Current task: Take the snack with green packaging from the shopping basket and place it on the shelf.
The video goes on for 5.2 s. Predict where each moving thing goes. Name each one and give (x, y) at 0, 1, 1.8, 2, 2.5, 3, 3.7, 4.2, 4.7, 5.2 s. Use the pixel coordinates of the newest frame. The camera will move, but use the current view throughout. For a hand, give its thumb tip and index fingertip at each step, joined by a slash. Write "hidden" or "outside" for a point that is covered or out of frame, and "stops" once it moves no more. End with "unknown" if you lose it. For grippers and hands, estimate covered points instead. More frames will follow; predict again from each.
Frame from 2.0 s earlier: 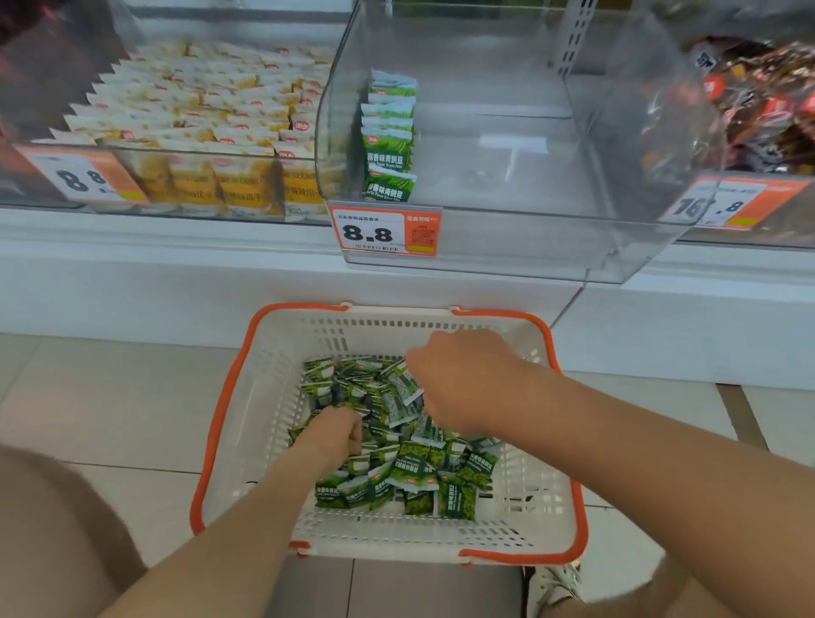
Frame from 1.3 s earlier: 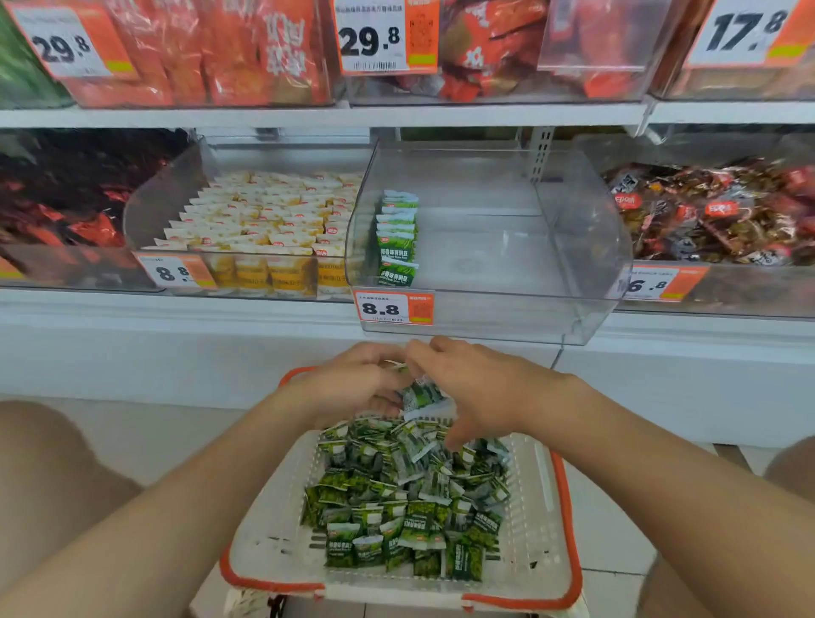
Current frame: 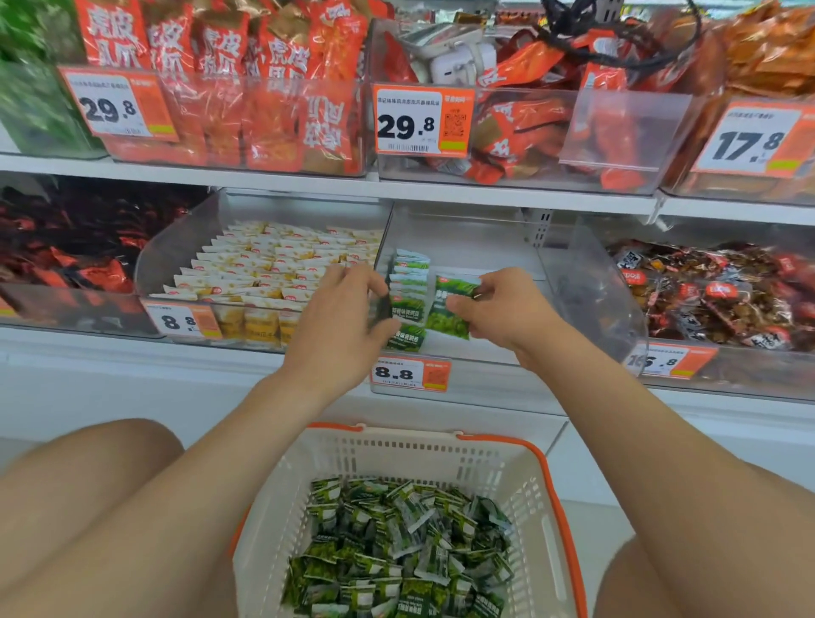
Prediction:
small green snack packet: (452, 306) (402, 327) (403, 327) (403, 327) (403, 327) (403, 327) (403, 327) hidden hidden hidden
small green snack packet: hidden hidden hidden hidden hidden (405, 517) (432, 411) (414, 343) (400, 335) (398, 333)
left hand: (400, 323)/(385, 293) (367, 327)/(367, 315) (407, 389)/(376, 403) (402, 480)/(390, 475) (358, 578)/(367, 548) (398, 520)/(393, 524) (421, 403)/(448, 402) (419, 361)/(394, 348) (370, 332)/(370, 314) (368, 331)/(368, 314)
right hand: (444, 302)/(463, 307) (390, 342)/(414, 323) (453, 314)/(446, 304) (445, 433)/(443, 424) (466, 525)/(464, 530) (467, 531)/(459, 538) (420, 415)/(450, 410) (418, 336)/(425, 349) (412, 341)/(421, 333) (387, 332)/(417, 314)

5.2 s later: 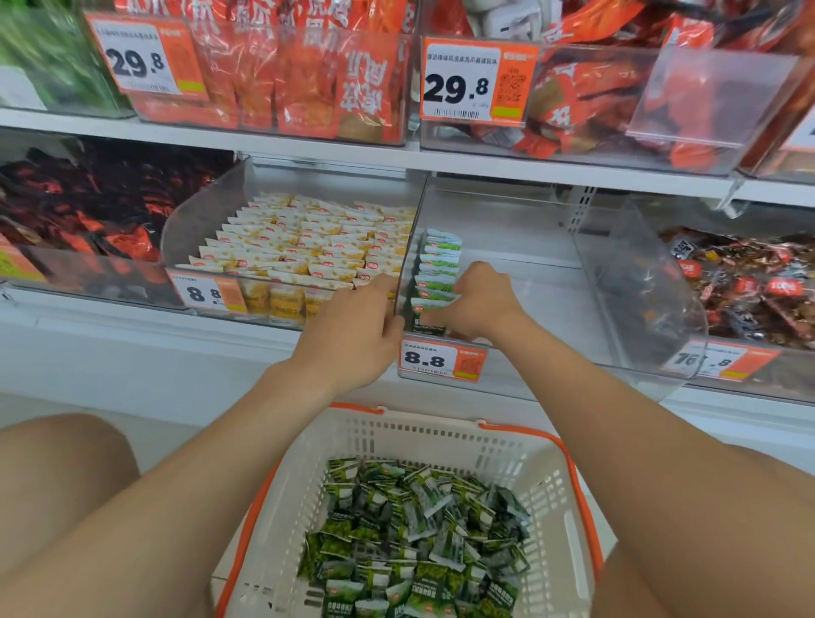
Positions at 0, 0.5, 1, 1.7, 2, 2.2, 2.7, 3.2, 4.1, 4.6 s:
small green snack packet: hidden hidden hidden (410, 491) (447, 428) (445, 383) (465, 281) (426, 320) (437, 324) (437, 324)
left hand: (401, 313)/(401, 295) (378, 472)/(370, 476) (331, 596)/(335, 596) (401, 459)/(409, 459) (437, 397)/(451, 391) (446, 404)/(438, 357) (405, 342)/(396, 300) (391, 345)/(394, 318) (377, 569)/(379, 568) (368, 610)/(364, 603)
right hand: (418, 314)/(450, 297) (431, 438)/(435, 429) (436, 505)/(438, 508) (449, 426)/(446, 414) (436, 409)/(453, 391) (445, 372)/(455, 356) (475, 273)/(472, 270) (434, 326)/(448, 316) (478, 502)/(477, 499) (468, 521)/(478, 530)

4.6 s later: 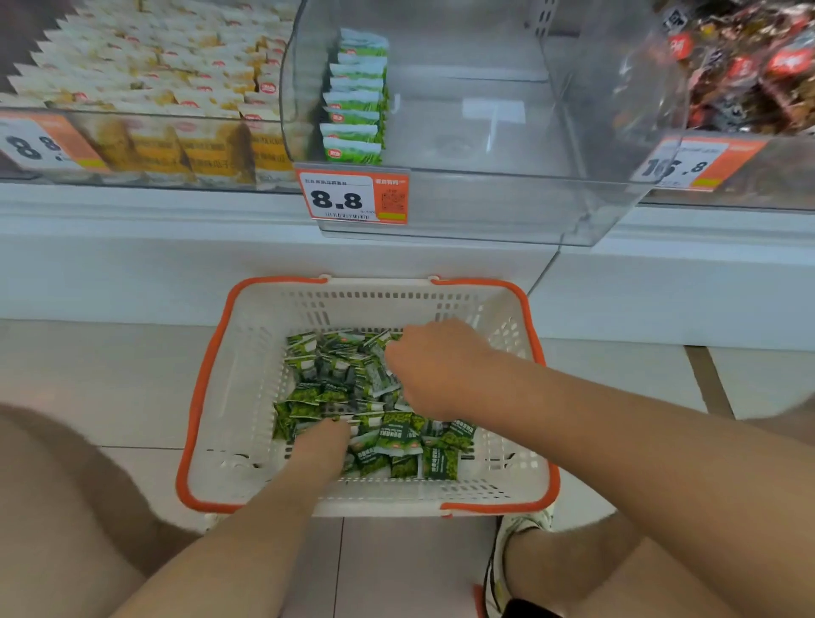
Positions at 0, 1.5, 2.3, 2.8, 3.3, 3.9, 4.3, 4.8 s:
small green snack packet: hidden (352, 152) (329, 146) stops
small green snack packet: hidden hidden hidden hidden hidden hidden (362, 320) (356, 235)
left hand: (339, 454)/(336, 450) (347, 177)/(315, 127) (282, 135)/(277, 98) (280, 140)/(268, 128) (346, 372)/(335, 381) (338, 389)/(334, 392) (357, 370)/(336, 313) (366, 275)/(352, 253)
right hand: (411, 369)/(418, 376) (365, 166)/(360, 121) (345, 161)/(358, 145) (368, 82)/(359, 94) (424, 358)/(428, 358) (416, 413)/(402, 396) (327, 334)/(341, 334) (345, 185)/(341, 228)

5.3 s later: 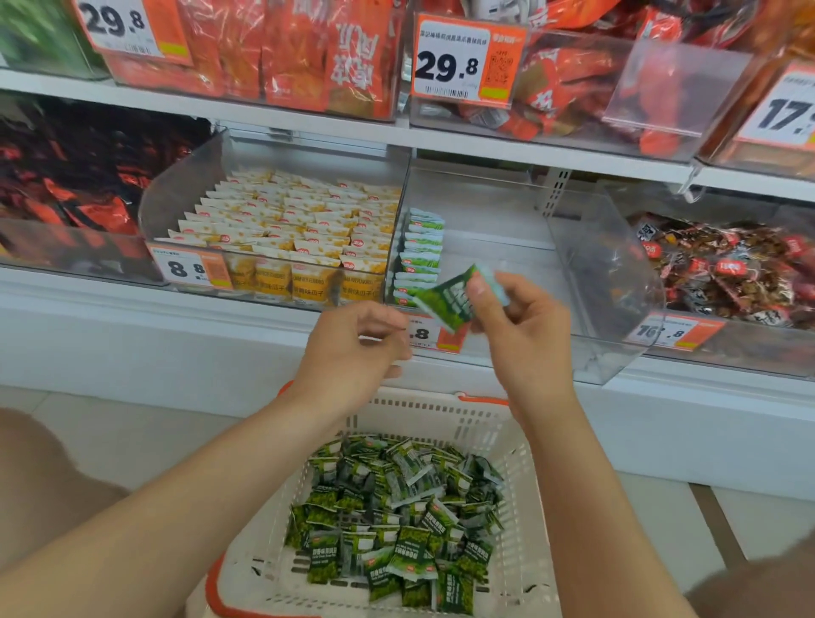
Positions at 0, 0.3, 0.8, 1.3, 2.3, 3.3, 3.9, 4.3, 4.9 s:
small green snack packet: (455, 298) (421, 296) (408, 303) stops
small green snack packet: (414, 556) (414, 556) (414, 556) (414, 556) (408, 471) (434, 328) (459, 294) (456, 306) (468, 250)
left hand: (408, 338)/(405, 321) (400, 349)/(391, 300) (387, 340)/(387, 291) (389, 429)/(384, 434) (382, 454)/(382, 455) (412, 326)/(405, 313) (392, 318)/(412, 316) (410, 321)/(403, 322) (416, 251)/(415, 233)
right hand: (473, 287)/(467, 283) (421, 295)/(425, 301) (412, 315)/(428, 304) (428, 403)/(417, 416) (407, 477)/(421, 482) (439, 319)/(441, 321) (465, 293)/(458, 280) (467, 304)/(458, 299) (480, 250)/(482, 238)

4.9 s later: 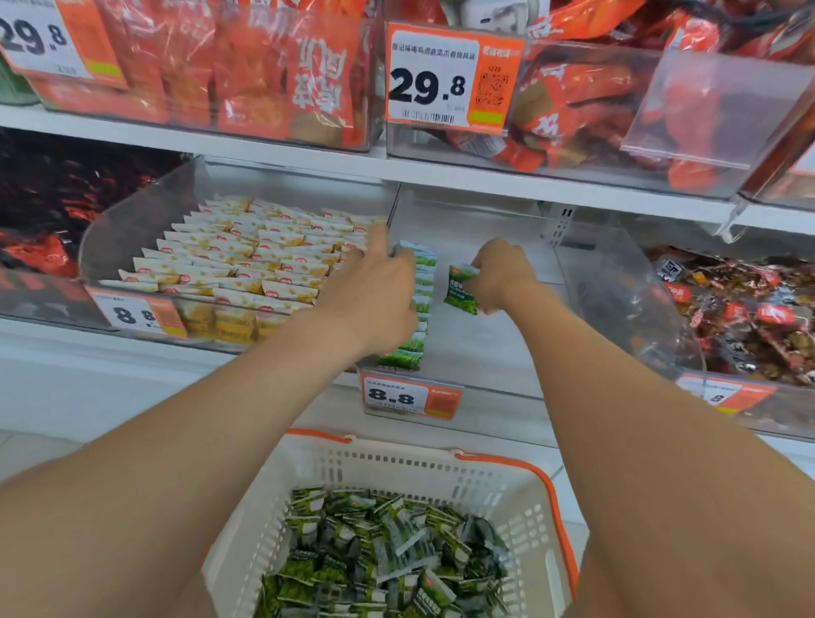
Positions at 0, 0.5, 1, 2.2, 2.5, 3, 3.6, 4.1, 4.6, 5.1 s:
small green snack packet: (463, 289) (450, 273) stops
small green snack packet: hidden hidden hidden hidden hidden (415, 518) (445, 461) (445, 363) (455, 290) (450, 283)
left hand: (398, 298)/(399, 276) (378, 294)/(390, 287) (372, 295)/(391, 276) (394, 556)/(387, 566) (379, 585)/(431, 541) (416, 530)/(413, 504) (471, 471)/(462, 436) (457, 403)/(428, 331) (381, 307)/(386, 281) (363, 326)/(386, 319)
right hand: (478, 290)/(480, 275) (460, 269)/(476, 257) (480, 272)/(488, 277) (487, 538)/(483, 535) (470, 530)/(462, 521) (460, 507)/(458, 503) (471, 435)/(467, 432) (447, 370)/(441, 357) (462, 286)/(475, 274) (464, 284)/(484, 255)

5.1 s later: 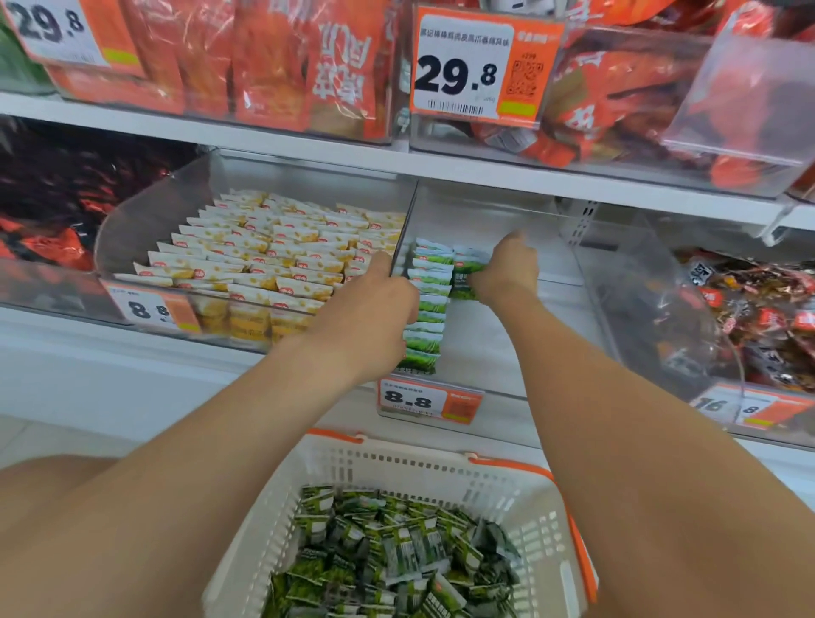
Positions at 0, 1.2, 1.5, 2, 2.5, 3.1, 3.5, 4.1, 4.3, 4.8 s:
small green snack packet: (467, 282) (470, 321) stops
small green snack packet: (443, 598) (443, 598) (443, 598) (453, 579) (466, 556) (541, 453) (517, 306) (471, 274) stops
left hand: (380, 326)/(403, 319) (409, 562)/(393, 571) (415, 605)/(415, 602) outside/(437, 601) (468, 569)/(463, 532) (510, 477)/(490, 412) (470, 306)/(453, 287) (419, 302)/(421, 294) (416, 301)/(420, 297) (415, 303)/(428, 300)
right hand: (482, 283)/(503, 254) (509, 549)/(524, 555) (519, 555)/(512, 560) (511, 546)/(495, 547) (506, 516)/(517, 525) (518, 444)/(530, 420) (512, 312)/(516, 300) (477, 279)/(482, 255) (471, 278)/(501, 250) (470, 354)/(475, 308)

